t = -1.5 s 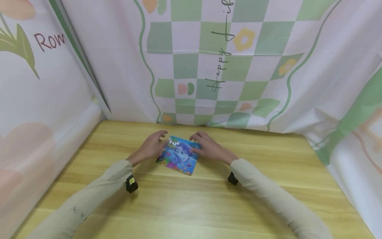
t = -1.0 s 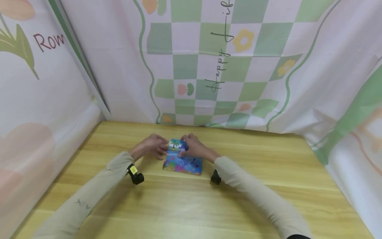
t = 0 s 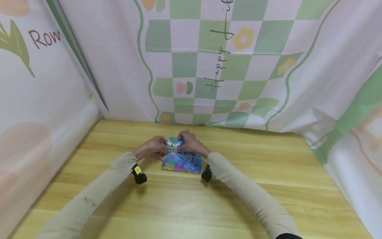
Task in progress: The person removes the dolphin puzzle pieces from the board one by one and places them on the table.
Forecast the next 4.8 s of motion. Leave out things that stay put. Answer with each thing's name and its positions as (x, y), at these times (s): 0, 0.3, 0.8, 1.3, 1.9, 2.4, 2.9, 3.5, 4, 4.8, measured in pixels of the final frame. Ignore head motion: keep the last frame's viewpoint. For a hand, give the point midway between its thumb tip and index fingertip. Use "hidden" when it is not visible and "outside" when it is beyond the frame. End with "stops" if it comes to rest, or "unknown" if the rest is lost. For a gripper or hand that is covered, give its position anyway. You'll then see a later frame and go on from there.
palm tree puzzle piece: (173, 142) (173, 142) (174, 142) (174, 142) (174, 141) (178, 138) (188, 135) (205, 138) (214, 142) (213, 143)
right hand: (184, 146) (182, 146) (182, 145) (181, 144) (183, 140) (187, 136) (199, 133) (215, 134) (224, 137) (224, 141)

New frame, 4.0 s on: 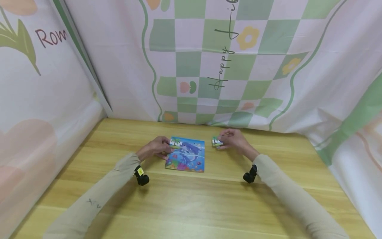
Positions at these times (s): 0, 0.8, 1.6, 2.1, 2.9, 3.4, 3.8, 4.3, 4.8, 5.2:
right hand: (227, 137) (226, 141) (228, 135) (218, 133) (197, 139) (195, 146) (195, 146) (197, 144) (197, 142) (198, 138)

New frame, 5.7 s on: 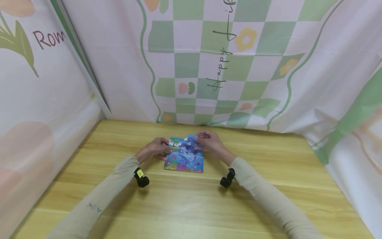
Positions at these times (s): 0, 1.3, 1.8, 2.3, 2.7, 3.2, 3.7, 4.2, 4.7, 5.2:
blue-purple puzzle piece with white tab: (192, 139) (230, 141) (229, 143) stops
right hand: (203, 138) (240, 139) (240, 142) (240, 144) (240, 144) (243, 142) (236, 136) (221, 136) (203, 142) (201, 148)

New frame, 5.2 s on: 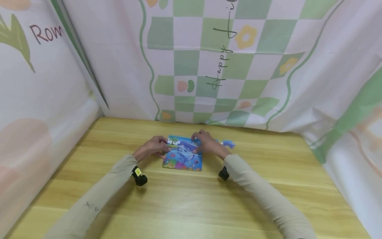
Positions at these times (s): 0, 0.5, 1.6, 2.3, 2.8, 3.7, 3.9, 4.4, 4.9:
light blue corner puzzle piece: (196, 143) (196, 143) (196, 142) (197, 142) (204, 142) (239, 139) (242, 141) (244, 144) (243, 145)
right hand: (200, 146) (201, 146) (202, 143) (203, 141) (213, 141) (249, 137) (253, 139) (254, 143) (252, 143)

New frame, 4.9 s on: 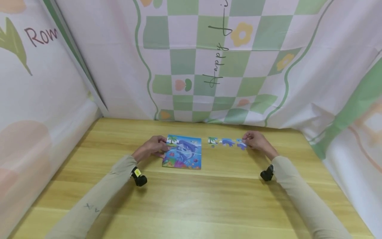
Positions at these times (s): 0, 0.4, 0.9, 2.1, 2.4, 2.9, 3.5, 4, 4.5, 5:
right hand: (251, 140) (253, 139) (238, 141) (187, 145) (182, 151) (182, 152) (184, 150) (184, 149) (185, 149) (187, 144)

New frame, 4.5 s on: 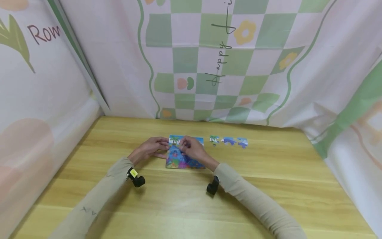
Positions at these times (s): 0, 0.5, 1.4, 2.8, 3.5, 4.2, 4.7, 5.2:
blue water puzzle piece: (175, 149) (180, 147) (207, 146) (215, 152) (215, 151) (216, 151) stops
right hand: (188, 147) (189, 142) (218, 143) (227, 149) (226, 147) (205, 148) (194, 148) (191, 151)

